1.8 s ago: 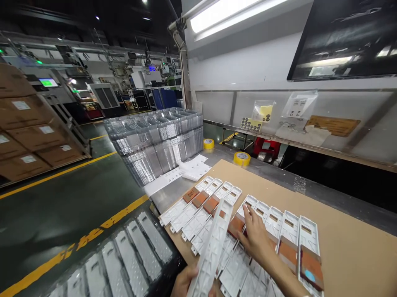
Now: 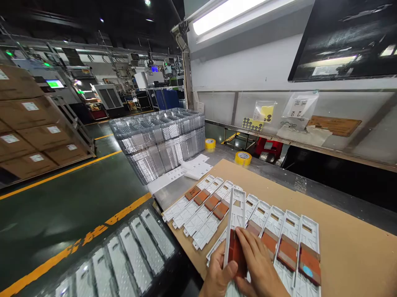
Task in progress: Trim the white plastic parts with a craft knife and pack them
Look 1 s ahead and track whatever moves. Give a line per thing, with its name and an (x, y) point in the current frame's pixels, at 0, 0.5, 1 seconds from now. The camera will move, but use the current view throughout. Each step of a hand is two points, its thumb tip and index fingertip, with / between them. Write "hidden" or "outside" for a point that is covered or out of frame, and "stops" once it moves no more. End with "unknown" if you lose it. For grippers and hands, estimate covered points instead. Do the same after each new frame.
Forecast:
long white ribbed plastic part: (235, 243) (249, 269) (218, 263)
brown rectangular weight block: (236, 252) (247, 287) (219, 275)
right hand: (241, 267)/(237, 231) (259, 251)/(254, 238) (239, 242)/(230, 234)

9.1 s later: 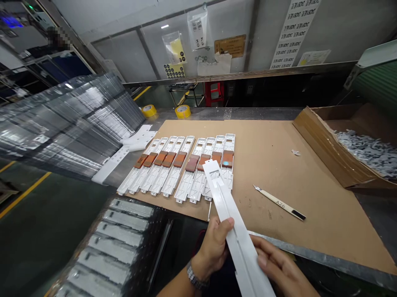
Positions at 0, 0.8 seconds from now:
long white ribbed plastic part: (233, 229) (228, 221)
right hand: (257, 251)/(243, 237) (238, 235)/(236, 226)

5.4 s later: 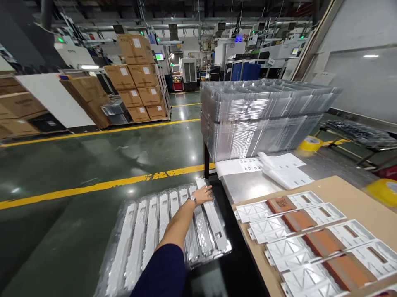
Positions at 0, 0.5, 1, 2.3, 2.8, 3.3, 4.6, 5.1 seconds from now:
left hand: (212, 202)/(213, 197) (209, 203)/(211, 197) (205, 203)/(206, 199) (216, 216)/(211, 212) (215, 214)/(210, 211) unknown

